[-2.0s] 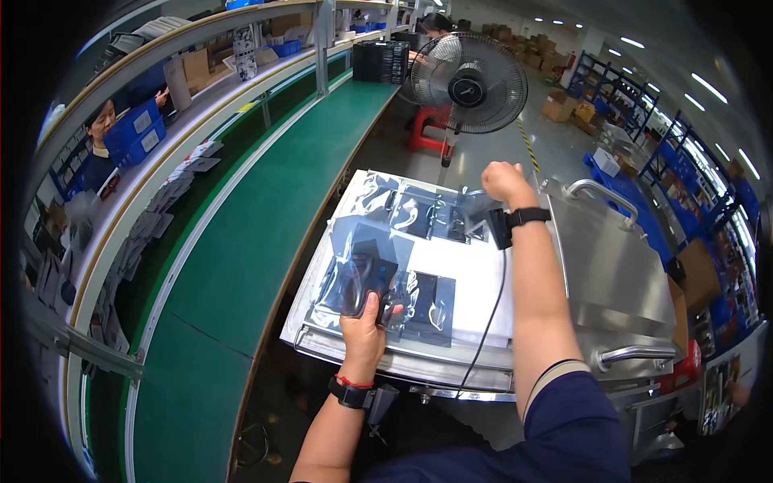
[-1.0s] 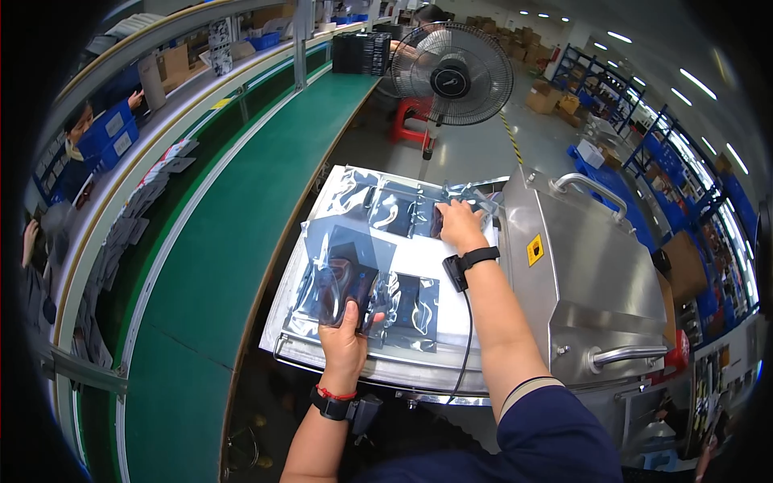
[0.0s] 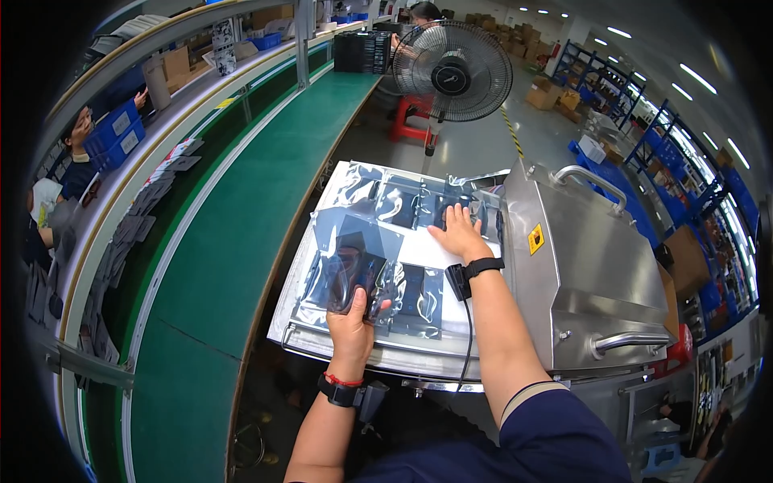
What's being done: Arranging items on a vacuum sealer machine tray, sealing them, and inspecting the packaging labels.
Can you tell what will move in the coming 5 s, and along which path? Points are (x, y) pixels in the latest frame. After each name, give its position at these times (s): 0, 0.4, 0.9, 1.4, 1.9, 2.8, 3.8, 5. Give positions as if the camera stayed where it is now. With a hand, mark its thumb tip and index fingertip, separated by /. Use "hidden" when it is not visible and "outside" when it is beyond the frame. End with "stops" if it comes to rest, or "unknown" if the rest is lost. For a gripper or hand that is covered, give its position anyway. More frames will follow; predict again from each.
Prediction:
silver anti-static bag with part: (457, 203) (440, 215) stops
metal wire clamp bar: (408, 175) (408, 175) (408, 175) (408, 175) (408, 175) (408, 175) (406, 173) (398, 157)
right hand: (432, 230)/(453, 205) (438, 220)/(464, 200) (418, 190)/(421, 179) (409, 183)/(408, 180) (407, 183)/(407, 182) (405, 185)/(387, 187) (411, 178)/(412, 173) (419, 180)/(436, 169)

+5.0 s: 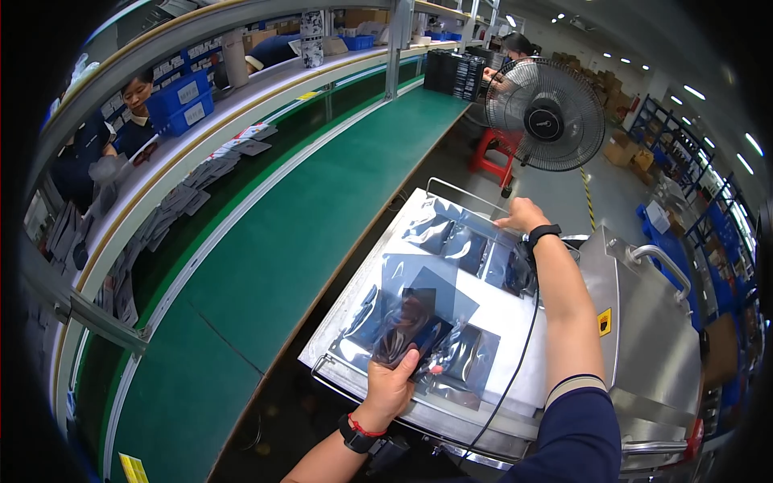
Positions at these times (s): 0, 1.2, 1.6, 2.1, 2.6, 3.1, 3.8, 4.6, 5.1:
metal wire clamp bar: (486, 203) (495, 235) (497, 236) (495, 234) (495, 234) (493, 234) (502, 240) stops
right hand: (498, 228)/(516, 220) (518, 240)/(511, 232) (511, 235)/(511, 232) (508, 235)/(507, 233) (518, 231)/(517, 229) (517, 243)/(520, 241) (514, 285)/(549, 286) (496, 287)/(522, 270) (443, 277)/(454, 252)

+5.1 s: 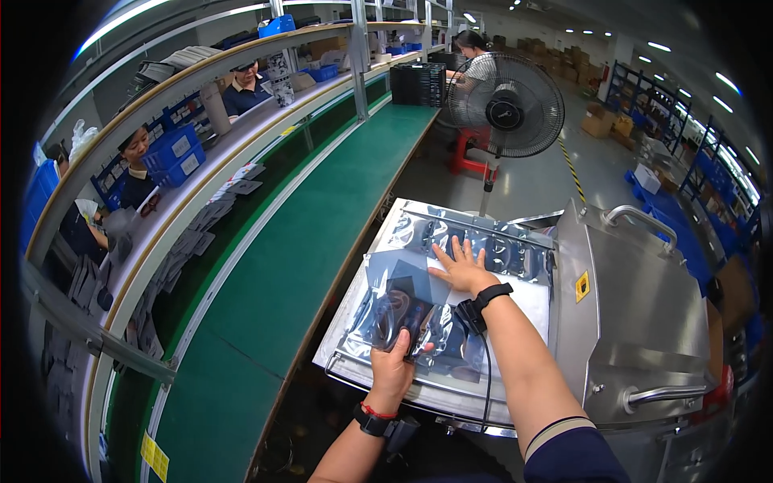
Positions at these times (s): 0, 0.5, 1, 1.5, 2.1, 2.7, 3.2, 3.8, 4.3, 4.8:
silver anti-static bag with part: (402, 312) (404, 307) (428, 350) (434, 382) (457, 381) (517, 343) (507, 339) (507, 342) (503, 339) (498, 335)
silver anti-static bag with part: (391, 299) (392, 297) (420, 352) (415, 383) (428, 412) (424, 412) (425, 413) (426, 413) (485, 378) (530, 345)
left hand: (405, 331)/(402, 312) (404, 330)/(401, 311) (422, 372)/(418, 339) (390, 392)/(401, 371) (419, 414)/(418, 385) (413, 415)/(414, 391) unknown
right hand: (429, 272)/(436, 248) (424, 273)/(408, 257) (425, 333)/(416, 294) (439, 363)/(443, 358) (469, 368)/(477, 381) (527, 322)/(529, 333) (521, 328)/(518, 333) (521, 332)/(525, 328) (497, 373)/(495, 376) (536, 333)/(542, 338)

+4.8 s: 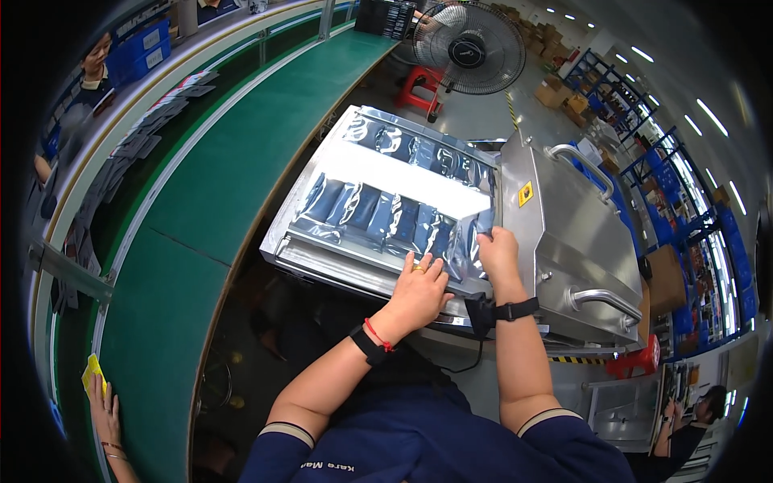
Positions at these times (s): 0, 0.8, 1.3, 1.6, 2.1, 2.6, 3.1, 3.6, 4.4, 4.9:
metal wire clamp bar: (368, 285) (367, 289) (371, 300) (373, 268) (378, 247) (391, 246) (395, 249) (394, 245) (387, 247) (380, 258)
left hand: (447, 296)/(445, 274) (426, 308)/(426, 282) (376, 286)/(377, 286) (380, 268)/(383, 269) (347, 258)/(359, 245) (376, 262)/(393, 251) (395, 269)/(402, 263) (422, 277)/(428, 272) (338, 252)/(349, 240) (358, 247)/(354, 248)
right hand: (480, 235)/(485, 241) (448, 305)/(464, 272) (429, 317)/(446, 269) (448, 288)/(446, 271) (453, 274)/(448, 270) (470, 288)/(469, 283) (467, 289)/(468, 291) (467, 289)/(466, 289) (471, 290)/(470, 292) (564, 286)/(568, 271)

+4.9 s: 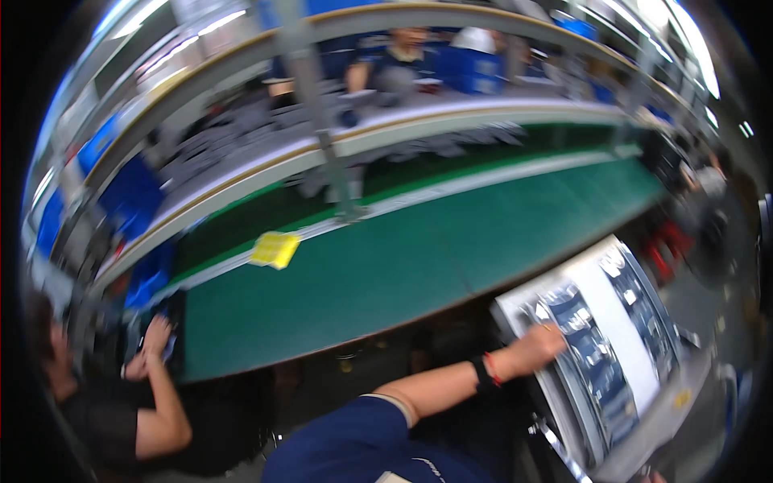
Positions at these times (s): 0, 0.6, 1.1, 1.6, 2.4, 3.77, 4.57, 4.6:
steel vacuum sealer lid: (670, 429) (670, 429) (694, 364) (624, 320) (624, 321) (607, 331) stops
left hand: (554, 354)/(552, 352) (428, 318)/(422, 310) (406, 307)/(391, 293) (397, 309)/(384, 294) (401, 304)/(383, 295) outside/(634, 448) stops

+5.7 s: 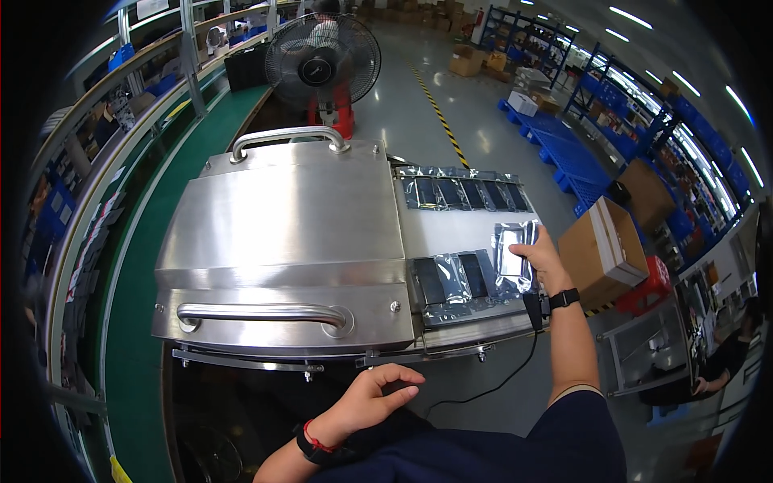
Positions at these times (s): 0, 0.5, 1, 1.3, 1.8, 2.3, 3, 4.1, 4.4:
stack of sealed silver bags: (515, 256) (475, 271) (463, 273) (484, 261) (482, 261) (454, 276) (493, 302) (178, 393) (159, 435)
left hand: (415, 392)/(422, 381) (412, 389)/(418, 381) (417, 387)/(424, 380) (442, 373)/(444, 369) (436, 371)/(437, 368) (432, 376)/(435, 374) (425, 345)/(449, 351) (160, 424)/(194, 358) outside/(163, 447)
right hand: (512, 247)/(517, 229) (471, 272)/(485, 255) (463, 267)/(466, 252) (466, 242)/(464, 223) (491, 243)/(488, 240) (443, 269)/(447, 248) (509, 304)/(483, 270) (460, 167)/(457, 172) (469, 164)/(472, 163)

